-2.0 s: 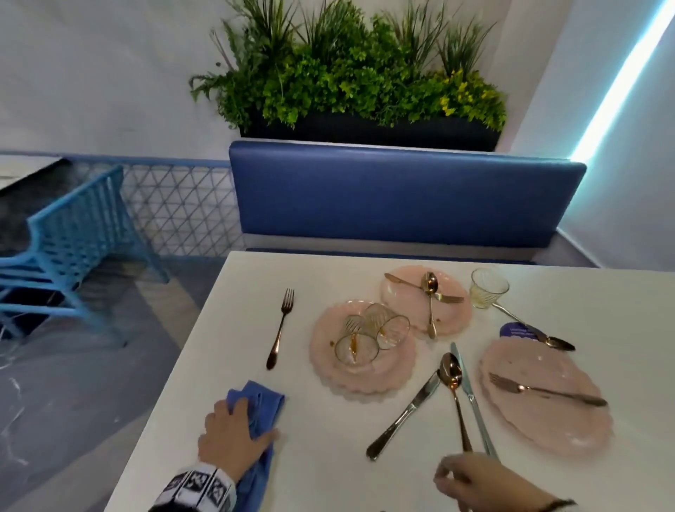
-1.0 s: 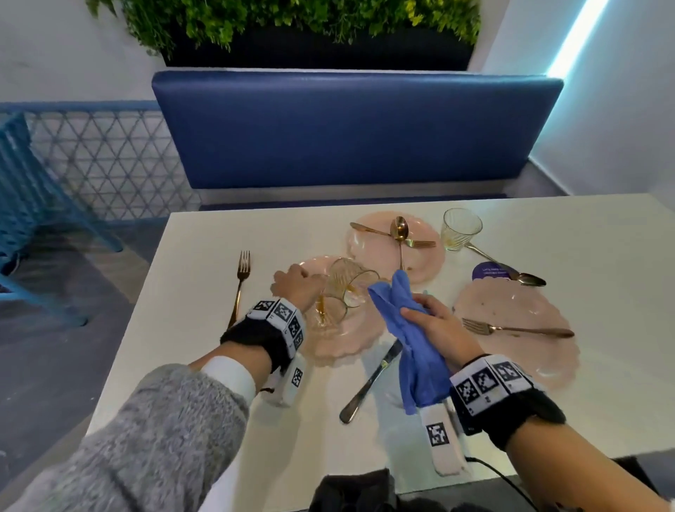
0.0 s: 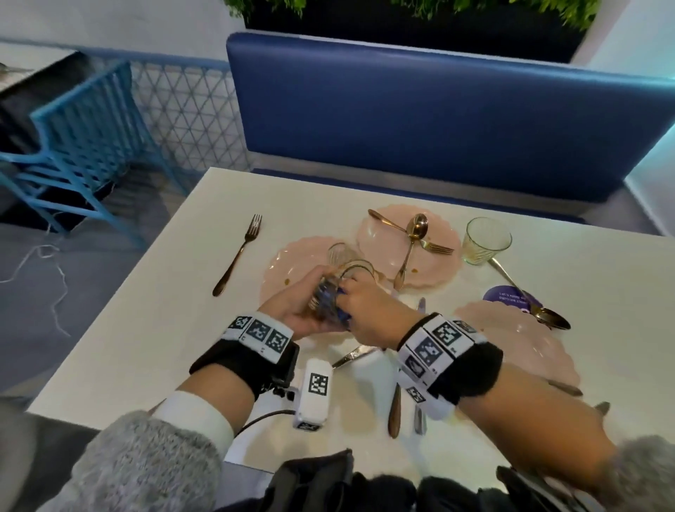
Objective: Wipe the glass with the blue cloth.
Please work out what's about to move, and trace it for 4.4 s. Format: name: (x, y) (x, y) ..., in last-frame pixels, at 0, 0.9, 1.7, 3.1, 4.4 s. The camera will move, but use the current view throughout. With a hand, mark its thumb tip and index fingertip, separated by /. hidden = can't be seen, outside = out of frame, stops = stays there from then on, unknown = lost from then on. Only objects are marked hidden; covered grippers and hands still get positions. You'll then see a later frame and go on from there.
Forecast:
blue cloth: (337, 301) (340, 326) (342, 268) (375, 300) (383, 272)
clear ribbed glass: (327, 298) (330, 294) (318, 276) (234, 303) (235, 308)
clear ribbed glass: (350, 265) (350, 265) (350, 265) (350, 265) (371, 276)
left hand: (337, 269)/(355, 289) (334, 257)/(341, 274) (320, 239)/(333, 246) (254, 334)/(228, 283) (404, 281)/(389, 271)
right hand: (343, 325)/(335, 308) (325, 328)/(323, 311) (337, 243)/(345, 230) (408, 254)/(384, 261) (368, 310)/(375, 263)

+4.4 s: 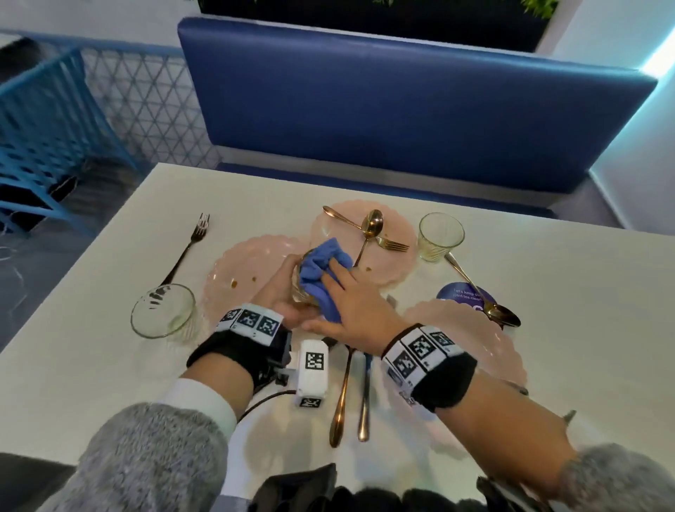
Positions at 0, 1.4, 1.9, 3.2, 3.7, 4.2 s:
blue cloth: (322, 274) (312, 340) (293, 277) (296, 301) (303, 310) (313, 322)
clear ribbed glass: (306, 280) (287, 320) (259, 295) (67, 345) (105, 354) (108, 356)
left hand: (343, 284)/(329, 272) (296, 282)/(304, 303) (294, 278)/(284, 261) (116, 351)/(27, 322) (144, 375)/(68, 331) (230, 321)/(239, 338)
right hand: (303, 316)/(315, 264) (287, 340)/(283, 315) (294, 256)/(300, 239) (293, 291)/(298, 286) unknown

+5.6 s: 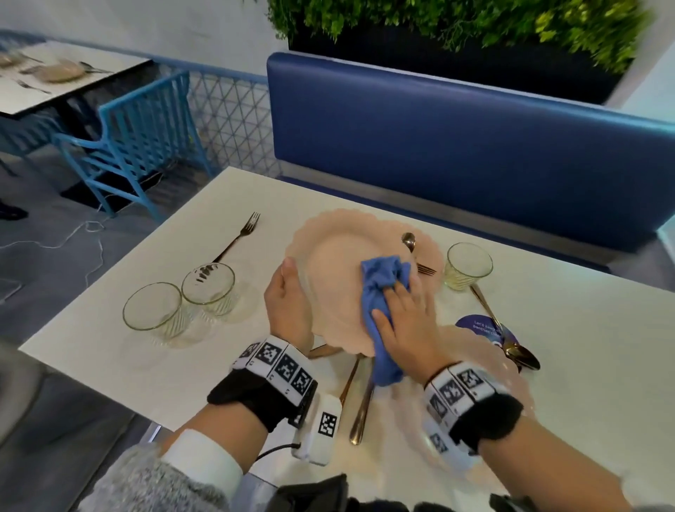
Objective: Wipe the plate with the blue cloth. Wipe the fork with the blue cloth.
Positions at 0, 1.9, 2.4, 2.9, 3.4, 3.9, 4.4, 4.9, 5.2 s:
blue cloth: (380, 306) (377, 302) (358, 280) (326, 261) (308, 255) (317, 273) (409, 277) (383, 316) (343, 316)
pink scalloped plate: (353, 280) (297, 256) (291, 260) stops
gold fork: (232, 243) (232, 243) (232, 243) (232, 243) (224, 209) (319, 231) (343, 296) (368, 307) (339, 293)
left hand: (286, 257)/(297, 250) (259, 278)/(263, 284) (284, 297)/(285, 296) (231, 241)/(216, 244) (230, 215)/(232, 220) (298, 263)/(299, 275) (334, 305)/(330, 319) (344, 343)/(350, 364) (320, 311)/(317, 298)
right hand: (376, 310)/(377, 284) (385, 276)/(386, 270) (376, 251)/(379, 240) (347, 227)/(338, 224) (331, 222)/(313, 220) (318, 230)/(318, 237) (423, 245)/(439, 246) (390, 286)/(381, 288) (335, 300)/(337, 302)

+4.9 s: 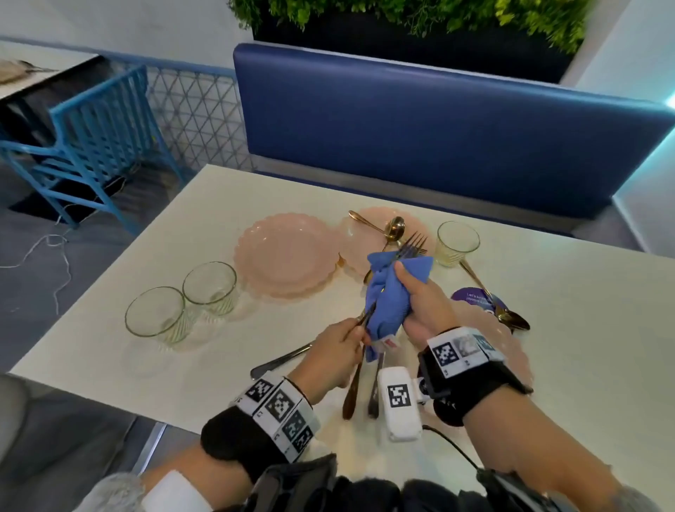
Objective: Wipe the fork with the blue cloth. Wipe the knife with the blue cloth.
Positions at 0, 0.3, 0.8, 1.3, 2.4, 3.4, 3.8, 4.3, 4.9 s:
blue cloth: (390, 296) (352, 300) (323, 348) (364, 350) (350, 378) (380, 319) (343, 312) (309, 390) (360, 361)
gold fork: (382, 287) (350, 277) (301, 302) (242, 340) (221, 354) stops
table knife: (290, 357) (290, 357) (290, 357) (290, 357) (288, 355) (312, 356) (332, 302) (272, 314) (258, 347)
left hand: (357, 325)/(367, 343) (330, 297)/(325, 286) (312, 292)/(319, 304) (259, 346)/(259, 345) (316, 348)/(318, 353) (334, 349)/(340, 356) (326, 326)/(321, 329) (296, 292)/(309, 306) (264, 354)/(264, 362)
right hand: (394, 266)/(386, 270) (344, 285)/(344, 287) (304, 334)/(313, 334) (342, 332)/(352, 340) (361, 332)/(347, 338) (381, 290)/(376, 295) (337, 300)/(331, 300) (288, 366)/(294, 360) (364, 318)/(353, 323)

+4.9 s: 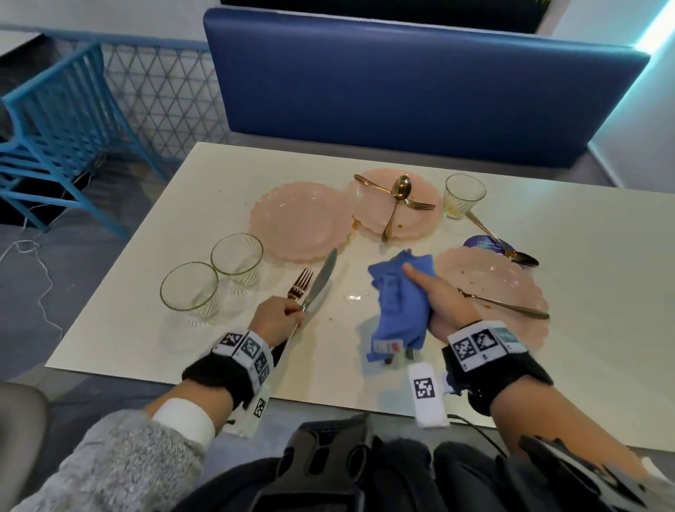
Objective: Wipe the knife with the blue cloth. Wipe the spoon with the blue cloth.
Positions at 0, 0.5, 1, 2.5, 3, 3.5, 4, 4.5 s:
blue cloth: (401, 306) (421, 289) (469, 285) (442, 247) (398, 270) (375, 324) (377, 282) (386, 263)
table knife: (306, 303) (289, 311) stops
gold spoon: (396, 296) (396, 296) (396, 296) (433, 273) (409, 238) (355, 253) (346, 287) (274, 300)
left hand: (303, 315)/(304, 322) (284, 322)/(283, 319) (400, 307)/(383, 308) (401, 286)/(417, 299) (379, 274)/(373, 261) (351, 246)/(365, 257) (349, 284)/(351, 298) (274, 303)/(276, 311)
right hand: (402, 264)/(387, 274) (434, 247)/(411, 251) (485, 249)/(464, 251) (453, 221)/(451, 231) (394, 247)/(391, 254) (356, 294)/(360, 298) (364, 250)/(377, 232) (381, 225)/(392, 209)

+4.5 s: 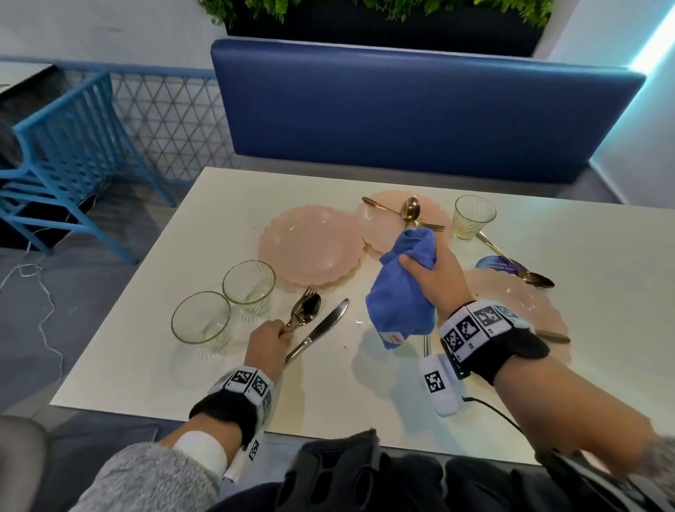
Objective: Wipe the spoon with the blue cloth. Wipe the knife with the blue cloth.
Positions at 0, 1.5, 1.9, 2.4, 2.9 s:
blue cloth: (403, 290) (506, 318) (471, 327) (458, 269) (424, 275)
table knife: (427, 344) (436, 329) (478, 300) (440, 303) (409, 299)
left hand: (286, 332)/(289, 339) (420, 341)/(419, 346) (456, 313)/(462, 320) (419, 309)/(424, 316) (394, 307)/(406, 320)
right hand: (397, 252)/(406, 235) (495, 276)/(490, 276) (462, 288)/(457, 299) (472, 227)/(468, 242) (432, 237)/(422, 250)

